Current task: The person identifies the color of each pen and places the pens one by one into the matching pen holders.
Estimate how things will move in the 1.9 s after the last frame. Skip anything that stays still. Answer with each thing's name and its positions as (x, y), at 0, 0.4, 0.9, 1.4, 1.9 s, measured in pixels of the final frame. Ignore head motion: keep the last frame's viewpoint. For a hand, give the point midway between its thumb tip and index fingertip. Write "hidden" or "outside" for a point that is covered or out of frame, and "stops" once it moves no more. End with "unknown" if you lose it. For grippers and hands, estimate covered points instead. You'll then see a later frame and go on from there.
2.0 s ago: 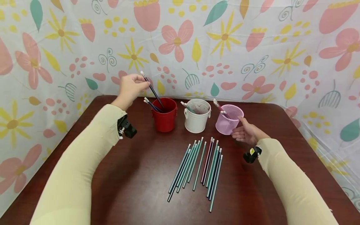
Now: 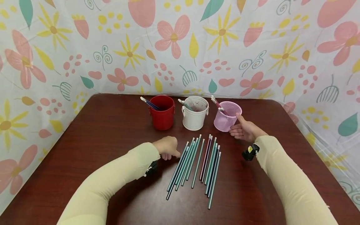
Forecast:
teal pencil: (178, 166) (178, 167) (178, 157) (188, 111) (189, 82)
left hand: (181, 156) (187, 155) (189, 148) (191, 107) (192, 81)

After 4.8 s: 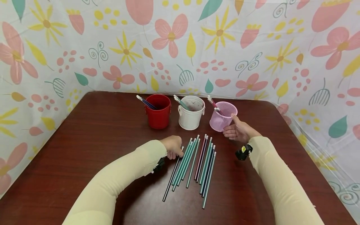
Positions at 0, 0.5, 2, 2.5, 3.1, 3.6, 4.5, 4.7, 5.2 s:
dark blue pencil: (173, 174) (170, 160) (152, 100) (136, 74) (136, 83) (142, 96) (147, 103) stops
left hand: (185, 155) (191, 149) (149, 91) (131, 66) (132, 76) (144, 90) (148, 101) stops

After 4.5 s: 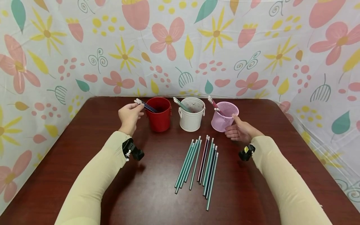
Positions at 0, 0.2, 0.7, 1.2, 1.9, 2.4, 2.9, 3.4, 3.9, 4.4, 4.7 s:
teal pencil: (213, 182) (213, 182) (213, 182) (213, 182) (213, 182) (213, 182) (212, 180) (217, 177) (216, 148) (214, 106) (207, 89)
left hand: (148, 104) (149, 105) (150, 104) (159, 116) (159, 118) stops
right hand: (234, 122) (235, 122) (234, 122) (235, 123) (224, 152) (223, 158) (221, 157) (220, 152) (227, 126) (232, 89) (219, 75)

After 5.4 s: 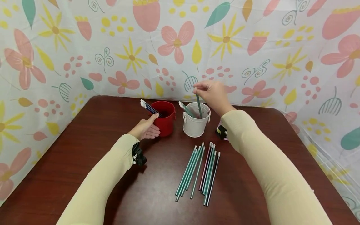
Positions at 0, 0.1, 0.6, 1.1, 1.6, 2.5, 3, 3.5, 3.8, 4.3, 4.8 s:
teal pencil: hidden (199, 107) (192, 113) hidden hidden hidden hidden hidden hidden hidden hidden
dark blue pencil: (213, 179) (213, 179) (213, 179) (213, 179) (213, 179) (213, 180) (225, 177) (231, 163) (230, 151) (221, 135) (215, 131)

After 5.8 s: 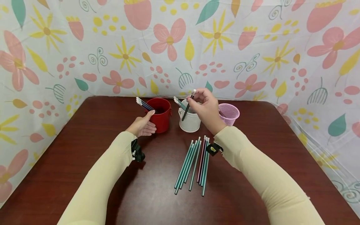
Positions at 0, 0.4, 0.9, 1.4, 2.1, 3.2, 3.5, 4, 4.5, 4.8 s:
dark blue pencil: (188, 105) (175, 95) (165, 96) (162, 103) (161, 100) (154, 102) stops
right hand: (196, 97) (183, 87) (171, 90) (168, 101) (166, 101) (205, 142) (218, 147) (218, 141) (218, 145) (218, 148)

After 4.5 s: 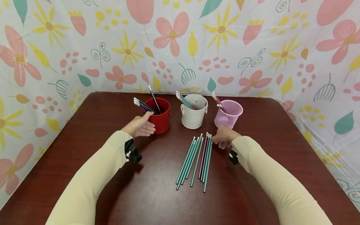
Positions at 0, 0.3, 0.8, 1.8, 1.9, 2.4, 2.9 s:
teal pencil: (208, 166) (210, 168) (213, 161) (216, 116) (216, 111) (220, 98) (208, 82)
right hand: (221, 143) (220, 145) (219, 136) (230, 95) (232, 90) (230, 80) (220, 67)

